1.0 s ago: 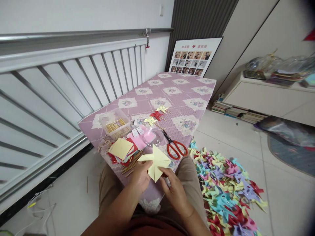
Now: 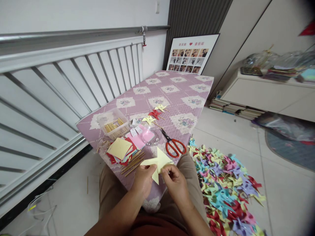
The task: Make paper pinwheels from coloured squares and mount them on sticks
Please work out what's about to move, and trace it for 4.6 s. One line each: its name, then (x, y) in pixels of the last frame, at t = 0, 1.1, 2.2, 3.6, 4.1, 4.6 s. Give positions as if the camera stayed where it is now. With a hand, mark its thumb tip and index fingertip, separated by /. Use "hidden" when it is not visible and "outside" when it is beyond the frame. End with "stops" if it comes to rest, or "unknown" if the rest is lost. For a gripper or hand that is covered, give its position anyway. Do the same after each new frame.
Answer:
yellow paper pinwheel: (158, 163) (155, 166) (156, 170) (155, 167) (154, 168) (150, 168)
left hand: (160, 164)/(158, 162) (152, 165)/(152, 163) (152, 170)/(155, 170) (154, 168)/(155, 172) (153, 169)/(154, 168) (149, 169)/(152, 168)
right hand: (163, 169)/(164, 175) (173, 170)/(172, 166) (161, 171)/(163, 178) (158, 167)/(161, 151) (156, 168)/(159, 149) (152, 168)/(153, 149)

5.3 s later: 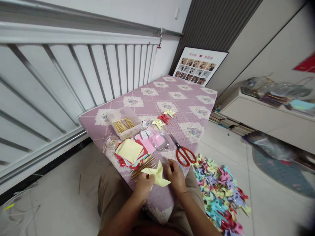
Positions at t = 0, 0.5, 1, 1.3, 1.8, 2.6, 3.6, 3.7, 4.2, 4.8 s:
yellow paper pinwheel: (157, 176) (160, 183) (161, 182) (160, 181) (164, 168) (163, 167) (163, 167) (163, 167) (162, 166) (158, 166)
small metal pin: hidden hidden hidden hidden hidden hidden (169, 146) (171, 149) (174, 164) hidden
left hand: (155, 176)/(156, 176) (155, 182)/(154, 181) (154, 180)/(155, 181) (155, 180)/(156, 179) (162, 168)/(164, 168) (160, 168)/(164, 167) (161, 168)/(164, 168) (161, 167)/(163, 167) (161, 167)/(163, 167) (158, 164)/(157, 161)
right hand: (168, 165)/(167, 160) (166, 165)/(164, 163) (166, 166)/(163, 165) (167, 167)/(164, 164) (180, 148)/(178, 150) (158, 148)/(158, 146) (169, 146)/(170, 149) (172, 151)/(173, 154) (174, 165)/(173, 165) (173, 164)/(171, 165)

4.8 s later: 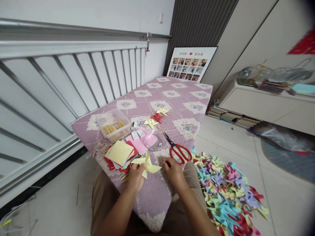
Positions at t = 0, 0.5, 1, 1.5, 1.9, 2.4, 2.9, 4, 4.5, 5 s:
left hand: (147, 163)/(146, 160) (147, 162)/(146, 159) (147, 163)/(146, 160) (147, 164)/(146, 160) (147, 164)/(146, 160) (147, 164)/(146, 160) (149, 166)/(149, 164) (148, 165)/(150, 163) (149, 165)/(151, 163) (150, 165)/(153, 163)
right hand: (164, 161)/(162, 163) (158, 154)/(156, 155) (157, 158)/(155, 158) (160, 157)/(158, 159) (159, 159)/(157, 161) (161, 158)/(159, 158) (157, 159)/(156, 161) (155, 160)/(154, 162) (161, 166)/(160, 167) (152, 168)/(151, 169)

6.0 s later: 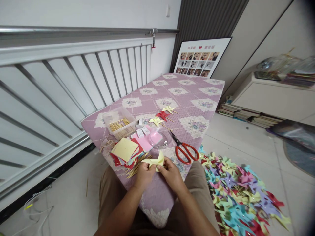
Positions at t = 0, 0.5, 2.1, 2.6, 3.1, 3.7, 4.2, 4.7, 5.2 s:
yellow paper pinwheel: (156, 162) (157, 164) (157, 165) (158, 165) (156, 165) (137, 166) (138, 166) stops
wooden stick: hidden hidden hidden hidden hidden hidden hidden (148, 165) (157, 158)
left hand: (154, 164)/(158, 163) (155, 166)/(157, 165) (156, 167)/(158, 168) (156, 167)/(158, 168) (155, 166)/(156, 163) (135, 162)/(137, 161) (136, 162)/(137, 161) stops
right hand: (157, 165)/(158, 158) (158, 166)/(156, 166) (156, 166)/(155, 166) (155, 166)/(155, 166) (159, 163)/(158, 165) (155, 160)/(154, 161) (149, 163)/(148, 161) (153, 164)/(153, 166) (166, 158)/(168, 158)

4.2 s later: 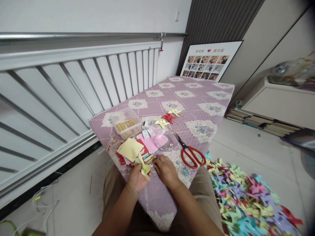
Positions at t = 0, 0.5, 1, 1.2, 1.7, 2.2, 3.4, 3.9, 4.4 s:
yellow paper pinwheel: (144, 167) (145, 168) (145, 168) (145, 168) (146, 168) (150, 173) hidden (148, 171) (148, 171)
wooden stick: hidden (154, 166) (163, 160) (168, 160) (166, 166) (169, 167) (171, 167) (173, 169) (178, 168)
left hand: (142, 163)/(143, 162) (144, 163)/(144, 162) (143, 163)/(143, 162) (143, 165)/(143, 163) (145, 164)/(145, 159) (149, 169)/(148, 165) unknown
right hand: (155, 165)/(153, 163) (159, 166)/(158, 168) (172, 160)/(174, 161) (180, 161)/(181, 161) (180, 163)/(182, 161) (177, 160)/(180, 156) (171, 162)/(172, 169) (174, 163)/(176, 171) (180, 162)/(181, 167)

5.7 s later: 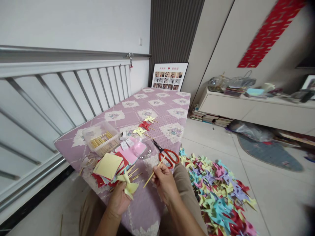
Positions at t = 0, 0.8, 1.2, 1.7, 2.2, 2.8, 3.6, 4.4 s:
wooden stick: (155, 172) (154, 175) (153, 174) (156, 175) (153, 171) (152, 171) (148, 173) (137, 181)
right hand: (153, 165)/(157, 172) (152, 167)/(157, 172) (152, 167)/(156, 173) (155, 164)/(152, 171) (151, 166)/(151, 172) (148, 168)/(151, 173) (145, 172)/(149, 176) (137, 184)/(133, 185)

